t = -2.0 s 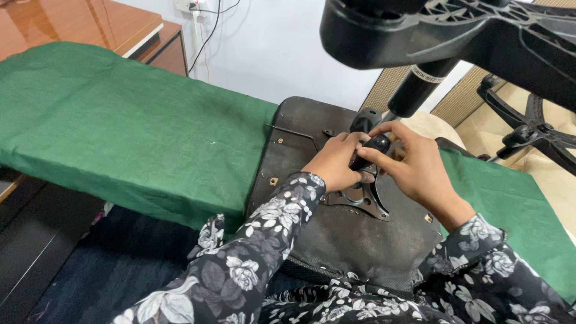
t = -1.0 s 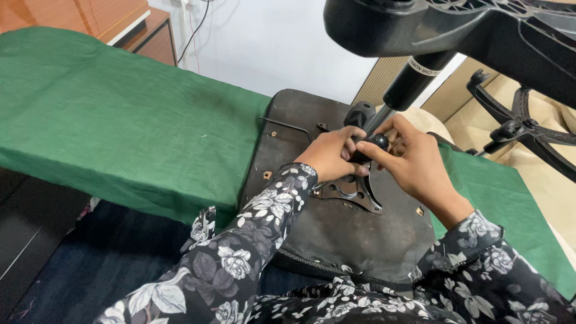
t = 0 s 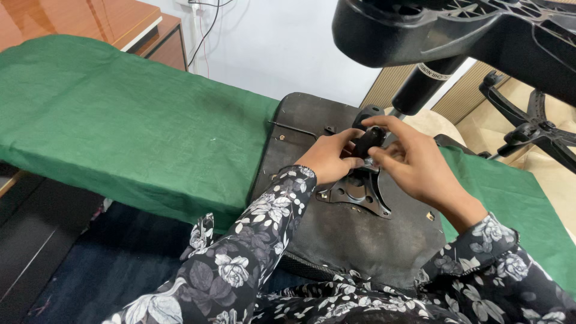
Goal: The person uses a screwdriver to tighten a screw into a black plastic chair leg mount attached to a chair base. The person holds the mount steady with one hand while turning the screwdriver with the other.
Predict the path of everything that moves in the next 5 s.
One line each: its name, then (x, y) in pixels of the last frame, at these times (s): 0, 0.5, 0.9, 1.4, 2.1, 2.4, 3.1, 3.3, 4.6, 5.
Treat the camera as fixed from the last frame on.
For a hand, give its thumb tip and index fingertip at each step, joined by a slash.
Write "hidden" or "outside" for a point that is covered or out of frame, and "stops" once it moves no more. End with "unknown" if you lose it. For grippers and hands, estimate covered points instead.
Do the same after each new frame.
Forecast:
black-handled screwdriver: (365, 145) (367, 148) (364, 150) (367, 159) (366, 150) (368, 151) (366, 148) (366, 147) (350, 160) (352, 154)
left hand: (364, 161)/(362, 131) (373, 168)/(370, 128) (369, 170)/(361, 132) (364, 179)/(356, 148) (362, 164)/(361, 145) (364, 171)/(357, 145) (361, 164)/(360, 142) (360, 163)/(355, 144) (322, 191)/(325, 189) (321, 193)/(326, 194)
right hand: (370, 155)/(367, 126) (367, 152)/(378, 129) (366, 151)/(385, 137) (361, 156)/(390, 149) (362, 154)/(367, 131) (358, 156)/(369, 138) (365, 156)/(368, 131) (367, 154)/(369, 130) (362, 160)/(363, 135) (360, 150)/(366, 130)

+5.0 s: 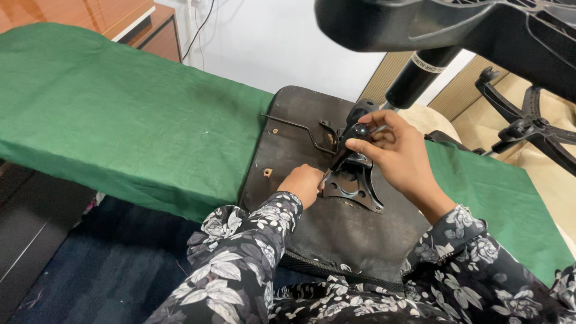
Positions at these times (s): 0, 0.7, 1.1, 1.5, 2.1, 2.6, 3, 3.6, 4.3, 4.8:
right hand: (353, 144)/(361, 124) (354, 142)/(361, 127) (359, 146)/(358, 121) (359, 144)/(357, 119) (359, 147)/(356, 122) (362, 146)/(359, 121) (359, 144)/(354, 122) (368, 146)/(375, 124) (369, 143)/(375, 123) (372, 143)/(371, 121)

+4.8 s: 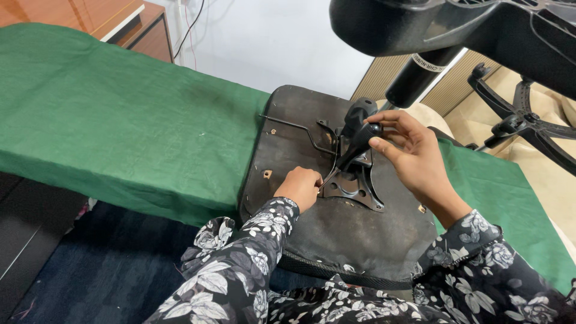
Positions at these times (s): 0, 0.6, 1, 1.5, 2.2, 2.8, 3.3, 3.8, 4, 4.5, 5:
right hand: (371, 143)/(370, 121) (367, 144)/(365, 120) (362, 143)/(366, 118) (366, 130)/(363, 119) (373, 133)/(367, 116) (372, 137)/(370, 126) (366, 139)/(362, 121) (369, 142)/(366, 124) (365, 141)/(365, 125) stops

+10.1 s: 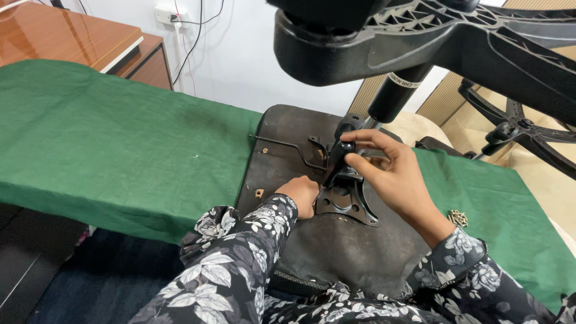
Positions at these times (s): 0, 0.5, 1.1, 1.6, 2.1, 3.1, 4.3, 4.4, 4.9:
right hand: (349, 160)/(344, 142) (344, 159)/(343, 143) (353, 150)/(347, 135) (348, 156)/(348, 139) (344, 155)/(346, 142) (357, 151)/(356, 131) (357, 151)/(354, 132) (355, 155)/(352, 133) (346, 154)/(350, 136)

